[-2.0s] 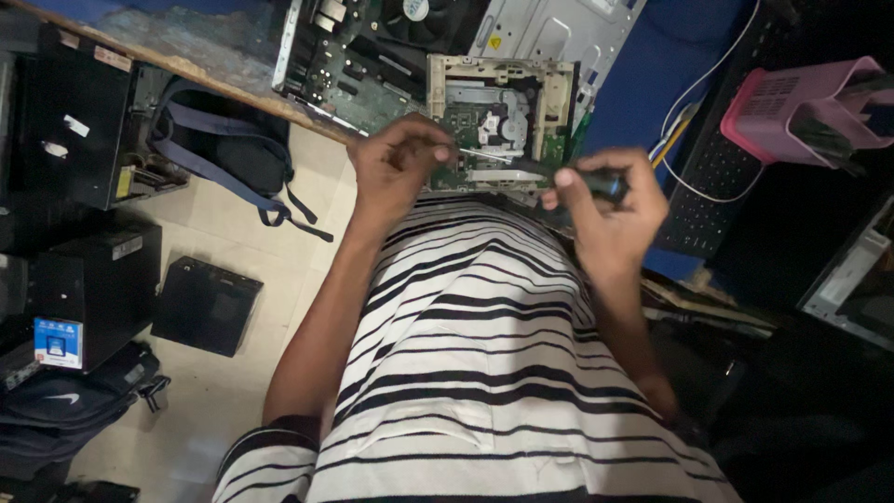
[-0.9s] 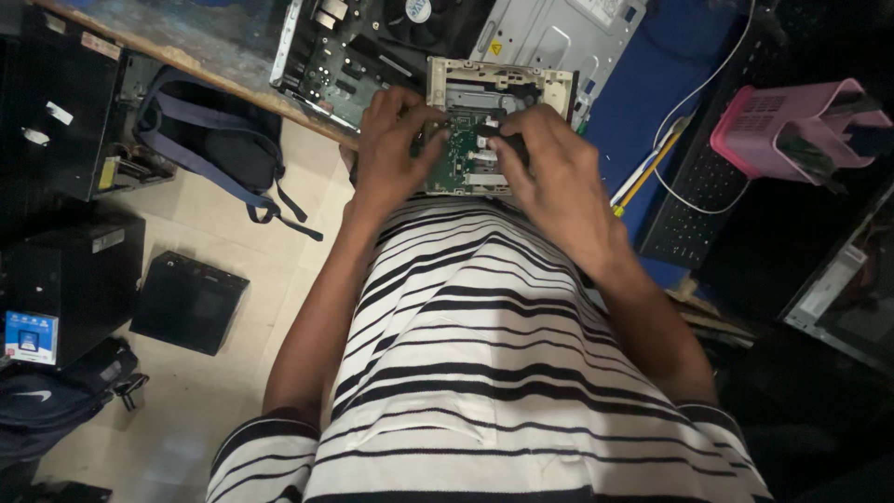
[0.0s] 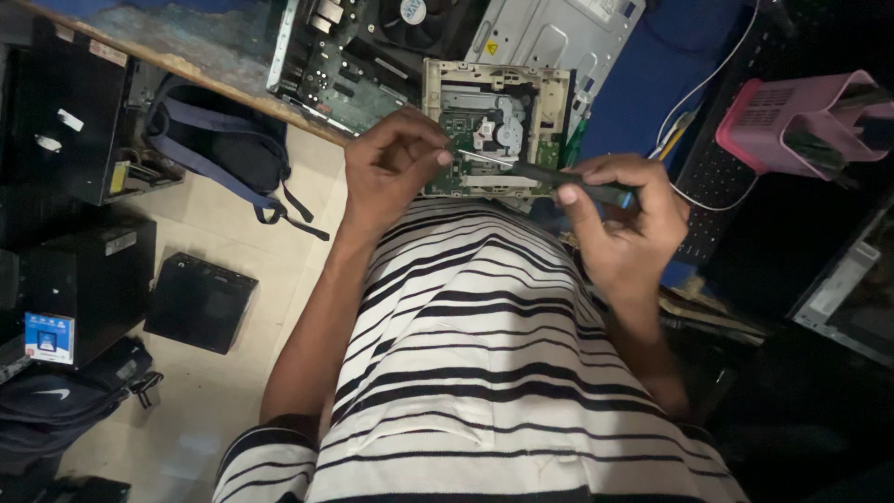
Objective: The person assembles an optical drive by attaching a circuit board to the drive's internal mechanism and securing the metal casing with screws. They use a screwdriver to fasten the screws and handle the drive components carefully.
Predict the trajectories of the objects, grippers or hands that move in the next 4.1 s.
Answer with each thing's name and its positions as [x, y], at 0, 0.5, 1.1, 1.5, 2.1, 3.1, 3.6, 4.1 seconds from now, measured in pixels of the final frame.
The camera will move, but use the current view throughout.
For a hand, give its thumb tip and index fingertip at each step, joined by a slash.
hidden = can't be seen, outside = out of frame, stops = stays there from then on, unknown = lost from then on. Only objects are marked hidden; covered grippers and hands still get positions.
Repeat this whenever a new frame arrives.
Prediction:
black-handled screwdriver: [548, 176] [550, 176] [553, 177] [557, 165] [542, 157] [491, 143] [492, 142] [541, 163]
left hand: [449, 156]/[439, 142] [452, 155]/[442, 145] [448, 163]/[448, 151] [453, 165]/[445, 136] [444, 153]/[446, 139] [438, 145]/[441, 121] [443, 141]/[440, 121] [436, 140]/[435, 129]
right hand: [564, 183]/[594, 176] [565, 183]/[595, 183] [578, 175]/[596, 168] [587, 156]/[595, 153] [558, 150]/[571, 148] [499, 156]/[511, 148] [499, 155]/[509, 149] [560, 168]/[584, 164]

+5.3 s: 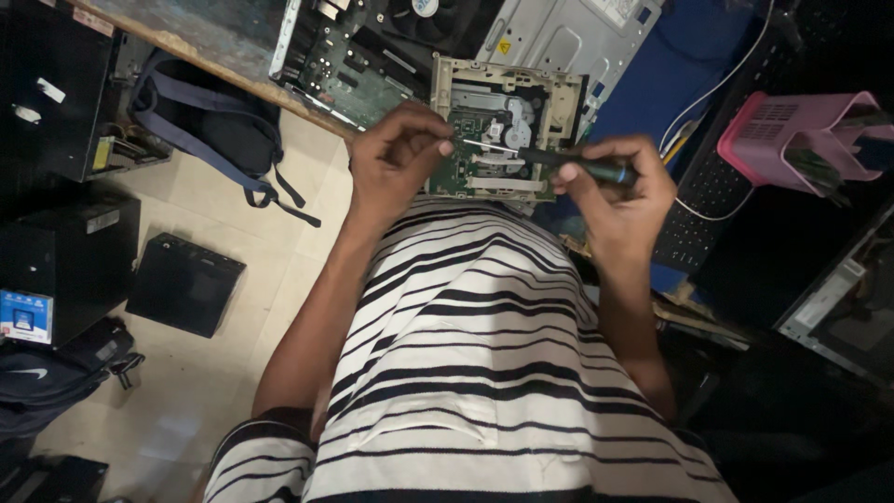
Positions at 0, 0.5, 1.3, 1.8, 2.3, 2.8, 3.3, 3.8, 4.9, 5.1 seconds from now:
black-handled screwdriver: [549, 158] [551, 159] [547, 166] [544, 163] [542, 161] [524, 147] [516, 149] [519, 142] [552, 144] [550, 146]
left hand: [447, 146]/[444, 132] [448, 145]/[443, 119] [460, 151]/[433, 130] [468, 155]/[437, 133] [470, 159]/[438, 134] [470, 158]/[432, 133] [468, 160]/[432, 136] [469, 159]/[432, 137] [478, 163]/[432, 144] [478, 165]/[432, 145]
right hand: [571, 163]/[592, 151] [572, 162]/[593, 150] [558, 174]/[583, 167] [549, 173]/[571, 163] [546, 171]/[563, 163] [536, 155]/[558, 145] [519, 156]/[536, 140] [533, 161]/[547, 145] [541, 174]/[588, 146] [568, 144]/[593, 141]

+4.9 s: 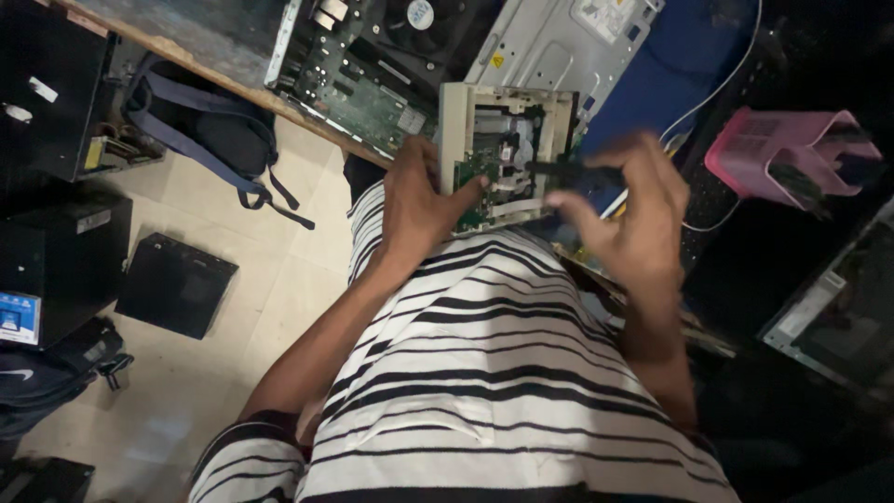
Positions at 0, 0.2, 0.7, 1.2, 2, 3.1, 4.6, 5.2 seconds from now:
optical drive body with green circuit board: [506, 155] [507, 157] [511, 160] [510, 165] [529, 165] [667, 217] [509, 164] [508, 151]
black-handled screwdriver: [559, 170] [557, 172] [560, 178] [564, 177] [660, 139] [647, 131] stops
left hand: [482, 181]/[437, 161] [482, 182]/[437, 162] [485, 182]/[437, 163] [485, 187]/[439, 167] [466, 187]/[432, 152] [519, 259]/[486, 177] [443, 182]/[417, 169] [444, 172]/[415, 155]
right hand: [545, 196]/[592, 170] [573, 168]/[597, 166] [568, 193]/[595, 181] [564, 174]/[600, 165] [659, 135]/[669, 133] [744, 284]/[706, 234] [682, 10]/[664, 40] outside

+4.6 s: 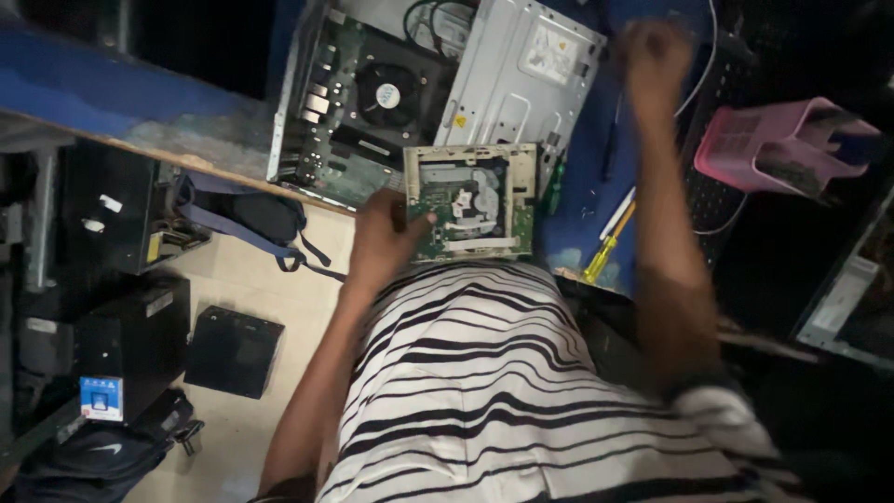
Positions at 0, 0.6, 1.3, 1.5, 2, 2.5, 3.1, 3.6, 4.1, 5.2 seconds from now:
optical drive body with green circuit board: [471, 201] [464, 192] [532, 225] [532, 225] [532, 225] [532, 225] [587, 202] [585, 198] [583, 195] [488, 172]
metal drive cover plate with label: hidden hidden [655, 138] [579, 198] [478, 189] [480, 193] [484, 194] [480, 192] [485, 188] [490, 246]
left hand: [430, 219]/[406, 211] [428, 211]/[399, 199] [459, 170]/[462, 137] [529, 245]/[536, 170] [449, 199]/[450, 190] [452, 202]/[453, 194] [459, 205]/[458, 199] [459, 200]/[456, 187] [453, 194]/[425, 151] [474, 176]/[474, 153]
right hand: [631, 19]/[622, 49] outside [654, 222]/[647, 209] [589, 260]/[600, 242] [623, 227]/[609, 227] [589, 222]/[579, 222] [550, 217]/[547, 198] [541, 224]/[545, 197] [535, 224]/[548, 194] [544, 244]/[540, 222]

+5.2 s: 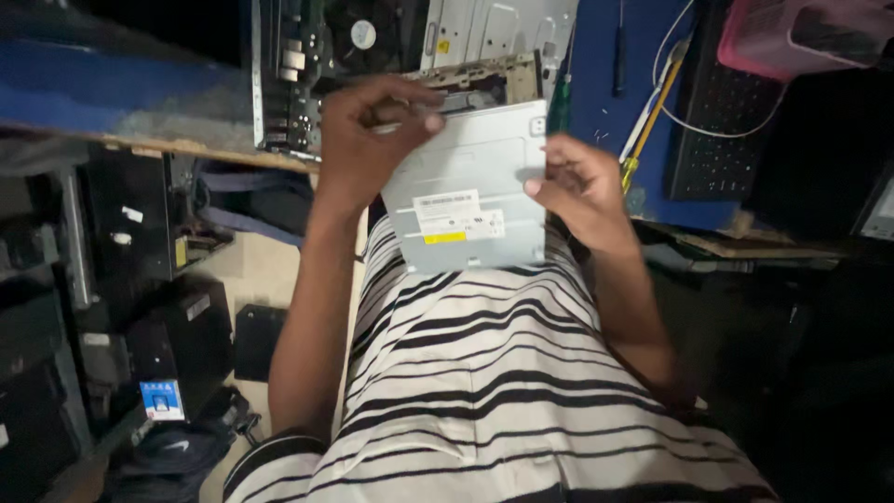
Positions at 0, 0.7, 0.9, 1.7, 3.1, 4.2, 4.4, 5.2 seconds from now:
optical drive body with green circuit board: [475, 84] [475, 84] [475, 84] [475, 84] [475, 84] [473, 133] [469, 133] [542, 141]
metal drive cover plate with label: [468, 191] [547, 109] [550, 107] [458, 135] [468, 127] [467, 133] [464, 133] [576, 186]
left hand: [435, 115]/[431, 89] [482, 186]/[466, 146] [465, 174]/[462, 165] [346, 131]/[349, 130] [438, 119]/[434, 108] [449, 142]/[383, 89] [431, 130]/[368, 95] [513, 191]/[467, 119]
right hand: [529, 180]/[521, 157] [619, 134]/[615, 116] [623, 136]/[615, 114] [580, 205]/[585, 160] [570, 109]/[548, 97] [528, 138]/[536, 105] [529, 138]/[537, 107] [631, 153]/[636, 103]

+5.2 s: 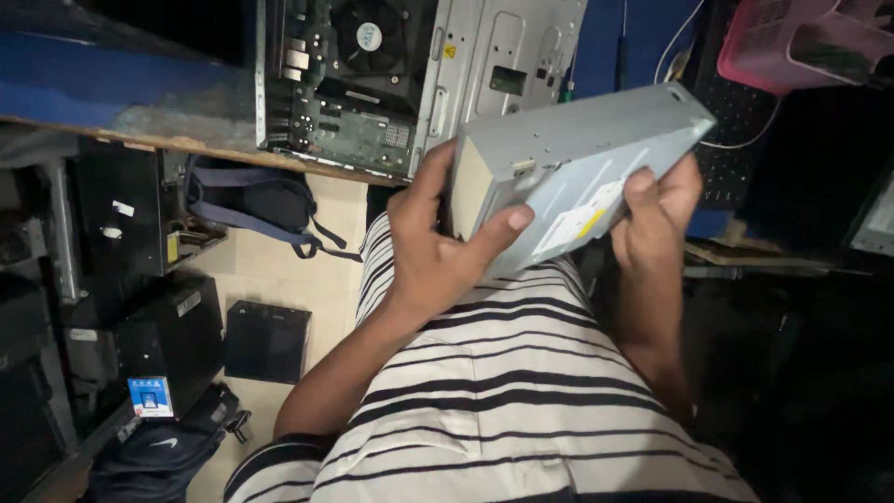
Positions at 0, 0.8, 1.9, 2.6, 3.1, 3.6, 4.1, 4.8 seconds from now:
optical drive body with green circuit board: [566, 168] [628, 235] [542, 249] [541, 245] [551, 251] [559, 185] [562, 181] [567, 179]
metal drive cover plate with label: [587, 207] [642, 275] hidden [595, 288] [584, 248] [575, 213] [578, 216] [583, 217]
left hand: [528, 211]/[484, 138] [532, 278]/[496, 190] [550, 298]/[524, 207] [553, 341]/[550, 234] [548, 351]/[547, 213] [526, 271]/[441, 160] [529, 248]/[450, 144] [521, 248]/[441, 128]
right hand: [640, 175]/[645, 125] [757, 234]/[739, 166] [578, 266]/[606, 200] [575, 269]/[608, 209] [560, 285]/[602, 184] [649, 172]/[611, 111] [653, 176]/[634, 139] [672, 175]/[637, 152]

